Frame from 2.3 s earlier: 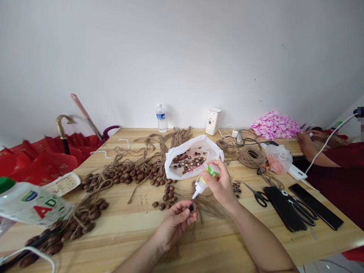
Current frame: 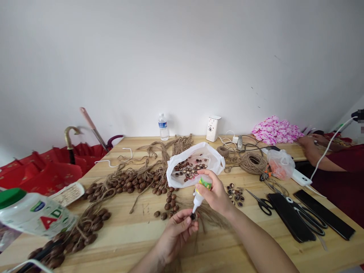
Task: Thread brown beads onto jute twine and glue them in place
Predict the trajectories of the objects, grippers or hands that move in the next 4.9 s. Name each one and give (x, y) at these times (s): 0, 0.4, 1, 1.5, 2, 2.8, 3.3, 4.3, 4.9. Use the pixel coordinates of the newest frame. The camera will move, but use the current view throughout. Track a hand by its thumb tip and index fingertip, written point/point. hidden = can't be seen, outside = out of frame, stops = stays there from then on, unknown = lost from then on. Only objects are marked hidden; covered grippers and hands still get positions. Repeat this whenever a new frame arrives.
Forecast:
small glue bottle with yellow-green label: (201, 190) (203, 200) (199, 197) (196, 198) (197, 194) (203, 186) stops
right hand: (197, 184)/(198, 173) (195, 205)/(194, 187) (191, 201)/(192, 187) (188, 208)/(193, 196) (193, 202)/(194, 191) (199, 179)/(203, 175) (197, 182)/(200, 178) stops

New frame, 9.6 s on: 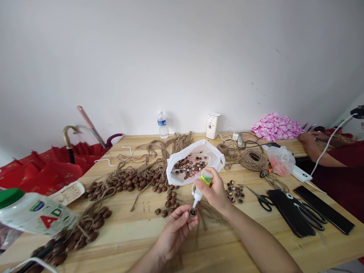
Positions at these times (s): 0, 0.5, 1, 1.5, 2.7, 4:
small glue bottle with yellow-green label: (202, 184) (203, 184) (204, 184) (202, 185) (231, 155) (230, 172)
brown bead half shell: (192, 212) (193, 212) (192, 211) (190, 210) (192, 213) (184, 201)
left hand: (189, 213)/(190, 208) (192, 217)/(193, 207) (190, 217)/(191, 207) (189, 215)/(190, 206) (190, 219)/(193, 211) (182, 203)/(184, 198)
right hand: (197, 181)/(201, 173) (196, 181)/(200, 172) (197, 181)/(202, 174) (196, 182)/(200, 174) (234, 154)/(228, 156) (195, 246)/(194, 245)

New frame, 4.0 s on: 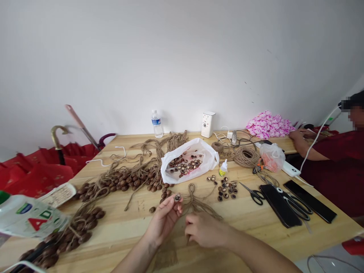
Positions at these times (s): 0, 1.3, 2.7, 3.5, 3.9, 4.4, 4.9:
brown bead half shell: (177, 198) (190, 211) (191, 213) (192, 214) stops
left hand: (175, 200)/(178, 195) (188, 211)/(191, 206) (190, 212)/(193, 210) (191, 213)/(193, 211) stops
right hand: (189, 241)/(188, 239) (196, 211)/(194, 207) (201, 207)/(198, 206) (198, 213)/(196, 214) stops

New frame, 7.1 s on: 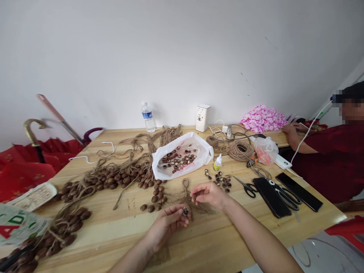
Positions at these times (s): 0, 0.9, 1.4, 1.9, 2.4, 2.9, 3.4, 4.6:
brown bead half shell: (193, 196) (191, 198) (185, 206) (185, 208) (185, 210) (184, 207) (184, 208) (183, 211)
left hand: (184, 210)/(188, 208) (184, 210)/(188, 207) (184, 209)/(188, 210) (185, 214)/(189, 213) (181, 212)/(185, 207) (181, 211)/(186, 202) (182, 213)/(182, 202) (177, 213)/(183, 207)
right hand: (195, 199)/(191, 195) (191, 203)/(187, 197) (188, 214)/(182, 216) (187, 220)/(180, 210) (184, 221)/(181, 210) (186, 213)/(182, 205) (184, 214)/(183, 208) (184, 218)/(184, 214)

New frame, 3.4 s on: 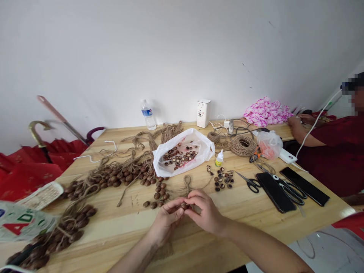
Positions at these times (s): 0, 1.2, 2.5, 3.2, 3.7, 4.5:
left hand: (183, 209)/(184, 199) (179, 209)/(185, 203) (183, 208)/(187, 205) (187, 210)/(189, 205) (190, 211)/(191, 210) (189, 209)/(190, 204)
right hand: (186, 210)/(184, 205) (186, 214)/(185, 210) (186, 215)/(184, 203) (189, 211)/(191, 212) (190, 212)/(190, 214) (190, 212)/(189, 210)

